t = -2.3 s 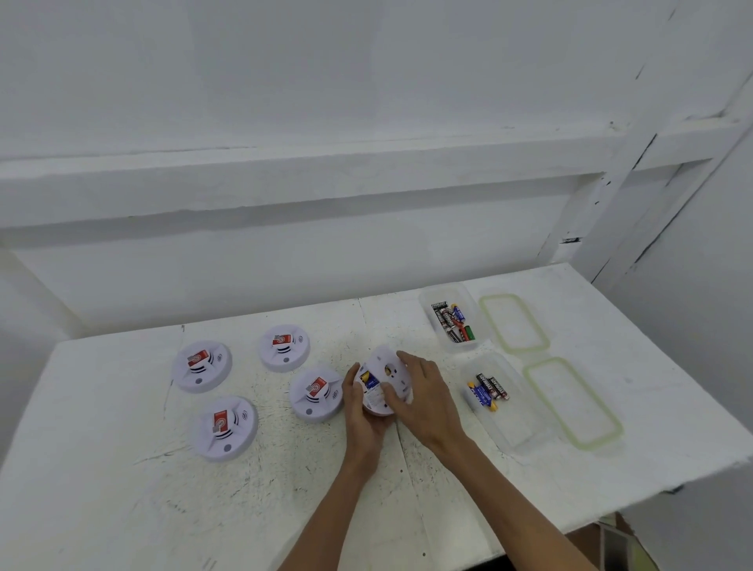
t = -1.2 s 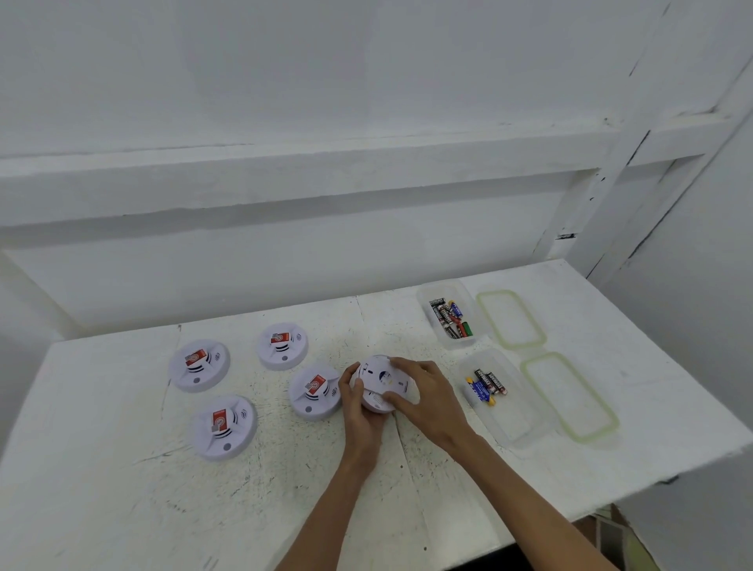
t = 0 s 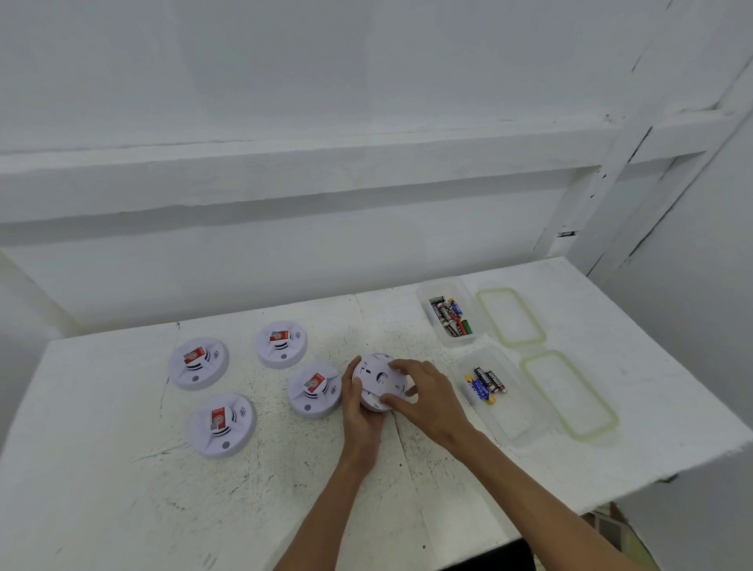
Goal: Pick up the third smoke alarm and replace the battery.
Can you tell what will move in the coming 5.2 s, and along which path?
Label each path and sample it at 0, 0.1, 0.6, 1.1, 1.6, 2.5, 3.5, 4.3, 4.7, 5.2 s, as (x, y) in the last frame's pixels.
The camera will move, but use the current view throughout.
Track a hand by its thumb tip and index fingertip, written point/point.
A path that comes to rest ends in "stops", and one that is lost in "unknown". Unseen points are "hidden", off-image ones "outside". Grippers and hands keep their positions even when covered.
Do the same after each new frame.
white round smoke alarm: (379, 383) (380, 383) (377, 384) (382, 384) (384, 386) (384, 386) (379, 388) (387, 384) (387, 373) (397, 368)
left hand: (355, 378)/(356, 362) (356, 379)/(359, 363) (355, 374)/(354, 365) (362, 375)/(365, 362) (361, 379)/(365, 364) (355, 377)/(385, 372) (356, 382)/(367, 367) (360, 382)/(373, 368) (387, 390)/(382, 367) (401, 393)/(390, 368)
right hand: (384, 396)/(392, 362) (383, 399)/(393, 364) (381, 400)/(387, 361) (405, 366)/(409, 354) (409, 377)/(399, 389) (373, 395)/(386, 361) (361, 402)/(388, 384) (387, 411)/(393, 374) (395, 392)/(398, 361) (418, 372)/(410, 367)

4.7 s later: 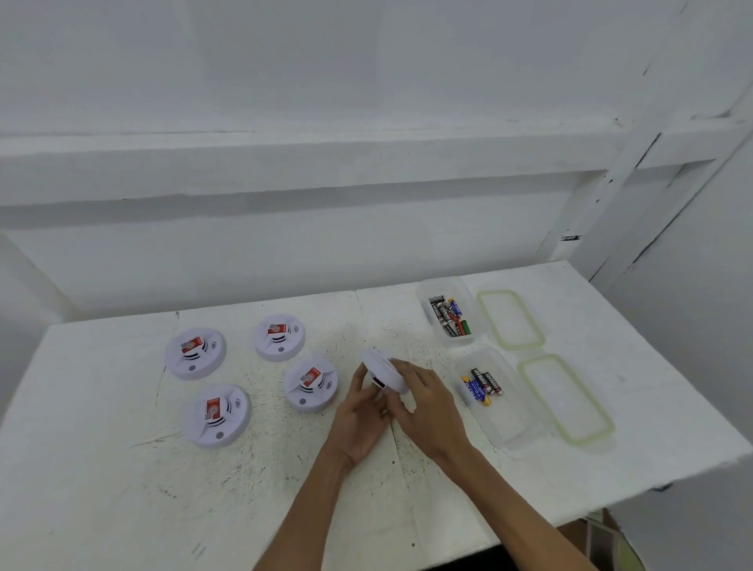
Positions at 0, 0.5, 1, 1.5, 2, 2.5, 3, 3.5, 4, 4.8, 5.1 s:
white round smoke alarm: (384, 370) (393, 365) (395, 367) (394, 369) (393, 372) (397, 376) (398, 379) stops
right hand: (390, 389)/(394, 359) (415, 370)/(406, 365) (410, 369)/(409, 354) (411, 371)/(411, 351) (412, 372)/(415, 352) (419, 375)/(420, 354) (420, 374)/(419, 354) stops

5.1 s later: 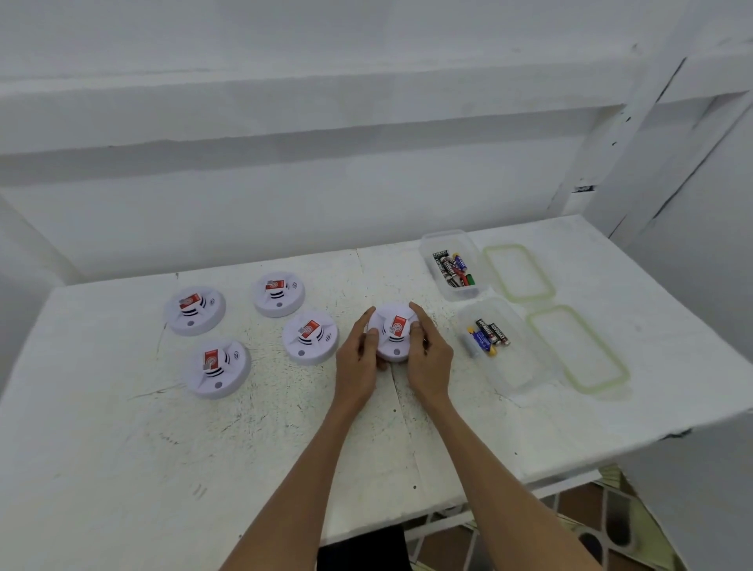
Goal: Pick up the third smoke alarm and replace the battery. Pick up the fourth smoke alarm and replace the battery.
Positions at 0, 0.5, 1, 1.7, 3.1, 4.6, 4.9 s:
white round smoke alarm: (394, 331) (395, 330) (394, 331) (390, 316) (341, 277) (344, 283) (344, 283)
white round smoke alarm: (216, 367) (216, 367) (216, 367) (216, 367) (216, 367) (340, 328) (384, 340)
white alarm mounting plate: hidden hidden hidden hidden hidden (341, 333) (386, 338)
left hand: (372, 329)/(369, 309) (373, 330)/(369, 310) (371, 329)/(368, 310) (393, 330)/(381, 299) (278, 307)/(272, 285) (314, 317)/(329, 316) (359, 324)/(372, 325)
right hand: (418, 324)/(415, 305) (417, 323)/(415, 304) (417, 324)/(415, 305) (415, 306)/(415, 299) (321, 297)/(319, 284) (353, 333)/(362, 317) (395, 344)/(411, 326)

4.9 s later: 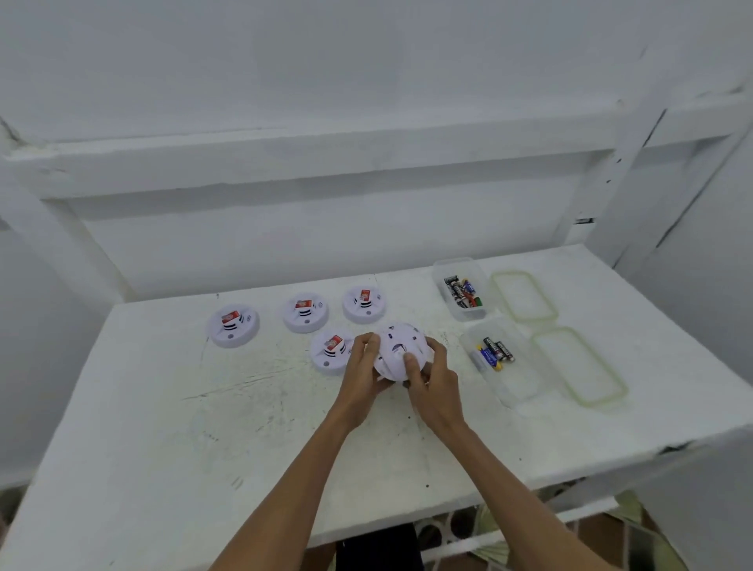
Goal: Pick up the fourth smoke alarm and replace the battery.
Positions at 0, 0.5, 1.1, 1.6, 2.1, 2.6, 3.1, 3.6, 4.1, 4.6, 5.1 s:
white round smoke alarm: (401, 352) (409, 363) (408, 368) (397, 361) (404, 366) (407, 367) (408, 368) (407, 367) (412, 365) stops
white alarm mounting plate: (402, 350) (412, 357) (413, 363) (442, 355) (445, 364) stops
blue and yellow battery: hidden hidden hidden (389, 345) (400, 349) (409, 350) hidden hidden hidden (444, 349) (470, 362)
blue and yellow battery: hidden hidden hidden (392, 353) (400, 358) (409, 358) hidden hidden hidden (410, 356) (411, 357)
left hand: (379, 337)/(390, 339) (390, 355)/(403, 348) (385, 357)/(391, 341) (393, 363)/(385, 346) (396, 366)/(381, 342) (398, 369)/(387, 344) (396, 374)/(397, 344) (394, 370)/(390, 344) stops
right hand: (410, 355)/(425, 340) (399, 371)/(423, 350) (399, 374)/(424, 350) (456, 349)/(457, 349) (449, 361)/(454, 347) (398, 352)/(406, 335) (393, 347)/(407, 340) (400, 355)/(398, 348) (407, 376)/(405, 360) (440, 346)/(433, 333) (488, 344)/(490, 324)

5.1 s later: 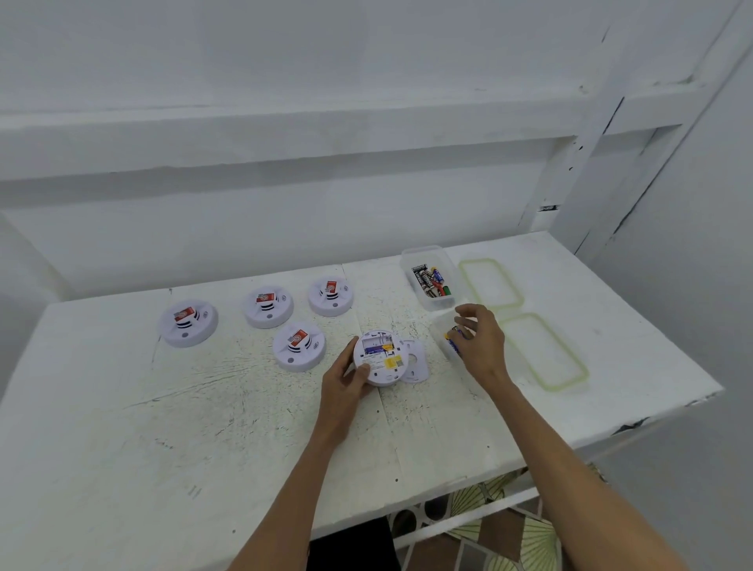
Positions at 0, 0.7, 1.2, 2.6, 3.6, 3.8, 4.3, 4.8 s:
blue and yellow battery: (437, 353) (472, 369) hidden hidden hidden hidden hidden hidden
blue and yellow battery: (378, 350) (378, 349) (377, 349) (455, 341) hidden hidden hidden hidden
right hand: (455, 333)/(457, 313) (397, 338)/(395, 345) (398, 346)/(392, 354) (464, 341)/(460, 341) (425, 310)/(429, 292) (430, 304)/(433, 308) (440, 302)/(436, 301) (430, 296)/(429, 290)

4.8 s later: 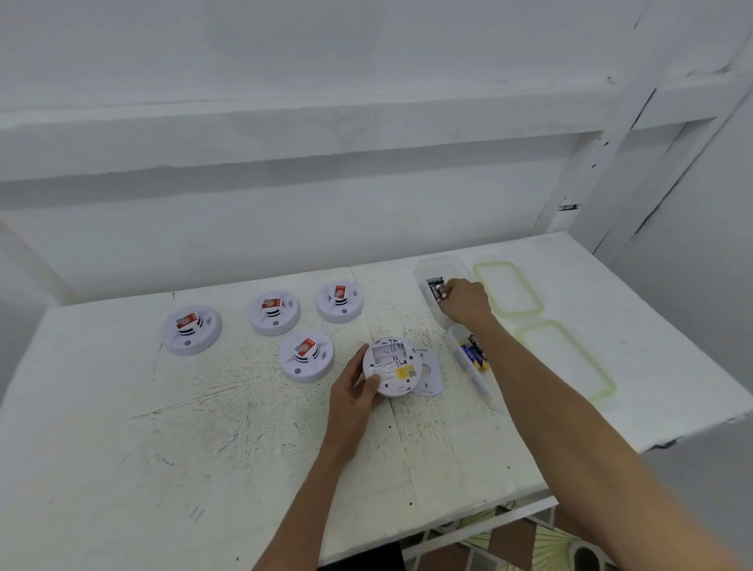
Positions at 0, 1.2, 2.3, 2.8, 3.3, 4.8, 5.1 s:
black and silver battery: (444, 291) (388, 359) stops
black and silver battery: hidden hidden hidden (445, 292) (442, 285) (391, 349) (391, 348)
right hand: (445, 302)/(444, 296) (397, 351)/(403, 352) (454, 298)/(449, 301) (450, 302)/(451, 294) (445, 298)/(442, 284) (372, 349)/(395, 327) (371, 347)/(397, 336)

